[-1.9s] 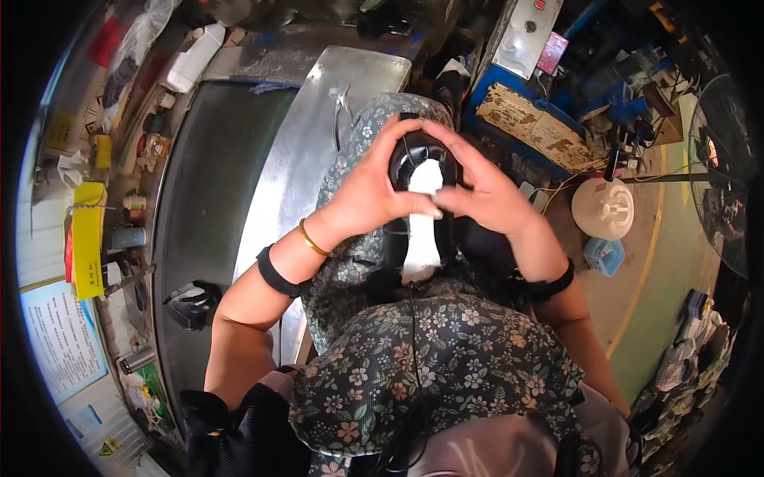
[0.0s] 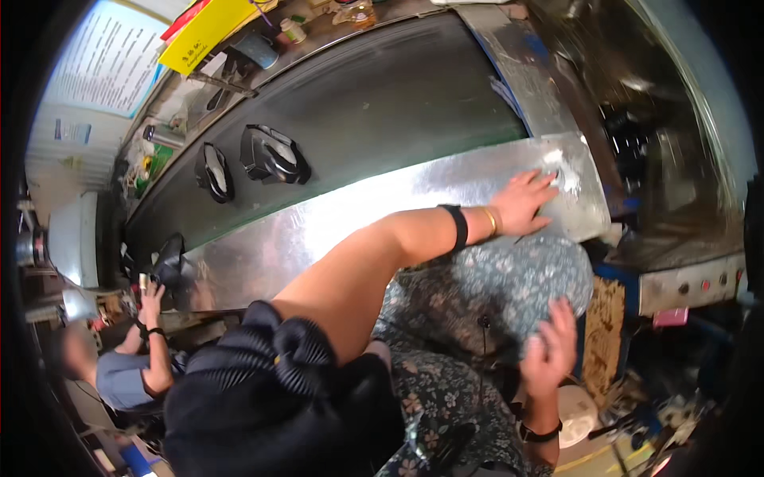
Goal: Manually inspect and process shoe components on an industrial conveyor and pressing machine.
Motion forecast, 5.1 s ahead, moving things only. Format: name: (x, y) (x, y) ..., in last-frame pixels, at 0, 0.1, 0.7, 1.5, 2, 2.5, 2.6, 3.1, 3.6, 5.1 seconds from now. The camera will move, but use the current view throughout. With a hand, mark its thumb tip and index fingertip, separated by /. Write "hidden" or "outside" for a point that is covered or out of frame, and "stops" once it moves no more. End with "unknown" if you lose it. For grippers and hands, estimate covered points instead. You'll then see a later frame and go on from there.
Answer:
black shoe with white insole: (276, 155) (276, 155) (267, 152) (521, 346) (505, 401) (510, 407) (512, 390) (524, 393) (519, 360) (513, 385)
left hand: (545, 221)/(555, 189) (544, 219)/(555, 187) (300, 157)/(267, 173) (409, 354)/(456, 284) (521, 368)/(571, 319) (544, 363)/(577, 323) (545, 360)/(578, 320) (554, 339)/(582, 302) (548, 279)/(529, 261) (549, 360)/(580, 322)
right hand: (549, 316)/(553, 298) (490, 337)/(494, 318) (488, 324)/(492, 311) (620, 329)/(642, 298) (527, 363)/(564, 341) (567, 365)/(546, 334) (561, 363)/(541, 329) (536, 368)/(545, 335) (512, 353)/(561, 335) (571, 361)/(575, 327)

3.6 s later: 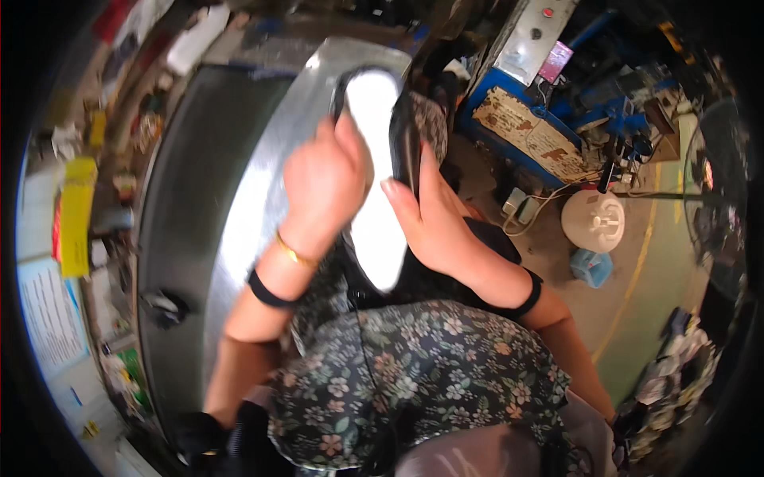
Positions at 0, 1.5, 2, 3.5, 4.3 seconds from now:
black shoe with white insole: (376, 179) (404, 201) (317, 216) (325, 2) (325, 2)
black shoe with white insole: (164, 308) (164, 308) (164, 308) (164, 308) (167, 269)
left hand: (352, 121)/(337, 131) (419, 157)/(413, 114) (286, 108)/(338, 131) (213, 159)/(201, 151) (179, 259)/(184, 258)
right hand: (391, 190)/(421, 140) (423, 133)/(396, 114) (337, 246)/(298, 182) (365, 155)/(348, 149) (357, 156)/(342, 151)

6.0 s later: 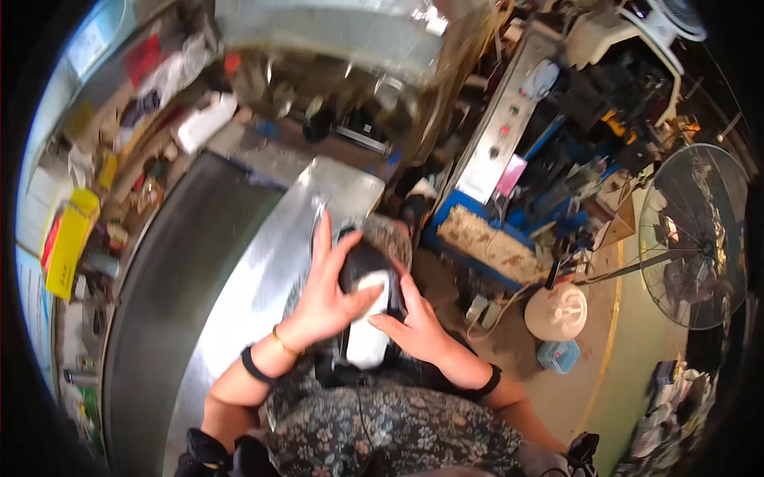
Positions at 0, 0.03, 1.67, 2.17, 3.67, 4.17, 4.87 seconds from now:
black shoe with white insole: (368, 304) (367, 303) (375, 293) (359, 296) (360, 306) (305, 319) (248, 130)
left hand: (377, 295)/(359, 240) (377, 287)/(363, 234) (373, 254)/(366, 227) (330, 240)/(340, 227) (373, 260)/(385, 242) (296, 213)/(328, 233) (233, 117)/(219, 105)
right hand: (378, 304)/(382, 270) (380, 309)/(385, 276) (384, 279)/(396, 258) (362, 316)/(386, 272) (376, 264)/(360, 243) (316, 343)/(301, 282) (334, 275)/(324, 263)

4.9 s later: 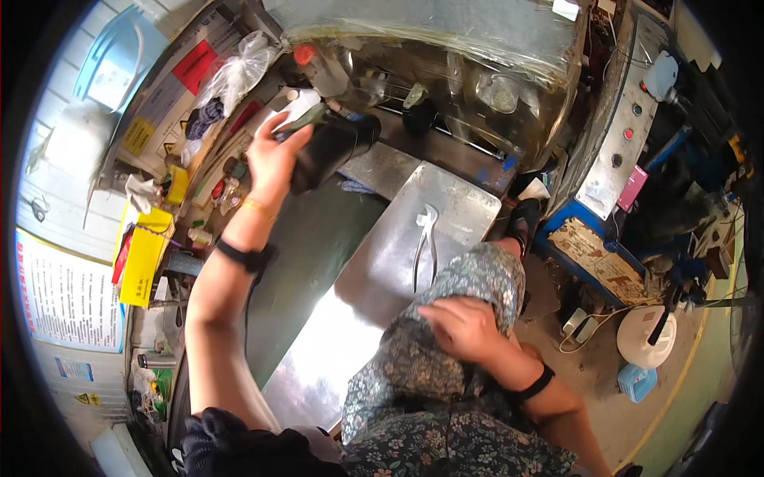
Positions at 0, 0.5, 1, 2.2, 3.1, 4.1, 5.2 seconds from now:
black shoe with white insole: (328, 148) (391, 101) stops
left hand: (309, 128)/(290, 113) (389, 115)/(376, 107) (423, 301)/(434, 291) (365, 270)/(352, 256) (348, 266)/(330, 258) (360, 269)/(345, 255) (359, 272)/(337, 263)
right hand: (437, 321)/(427, 310) (437, 325)/(423, 308) (434, 318)/(431, 309) (638, 295)/(650, 305) (644, 302)/(640, 310) (647, 302)/(647, 305) (651, 304)/(650, 307)

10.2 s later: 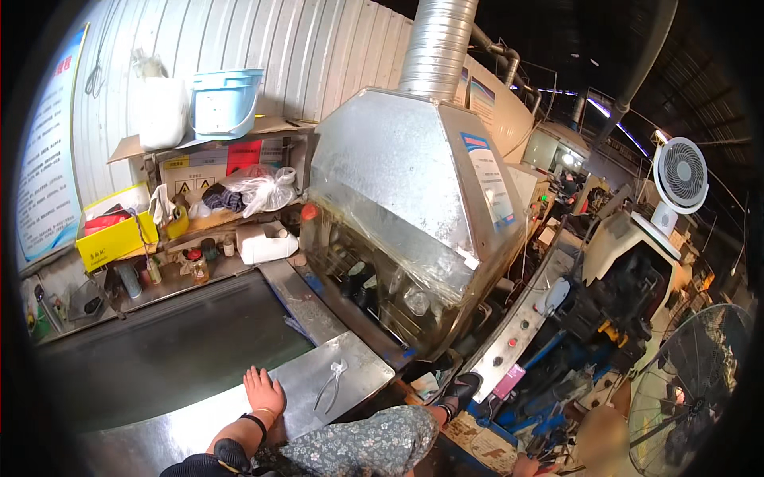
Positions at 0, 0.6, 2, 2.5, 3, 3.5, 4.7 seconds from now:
left hand: (275, 384)/(262, 371) (272, 381)/(260, 370) (277, 382)/(264, 369) (270, 381)/(257, 368) (271, 382)/(257, 370) (271, 380)/(258, 368) (402, 410)/(407, 399)

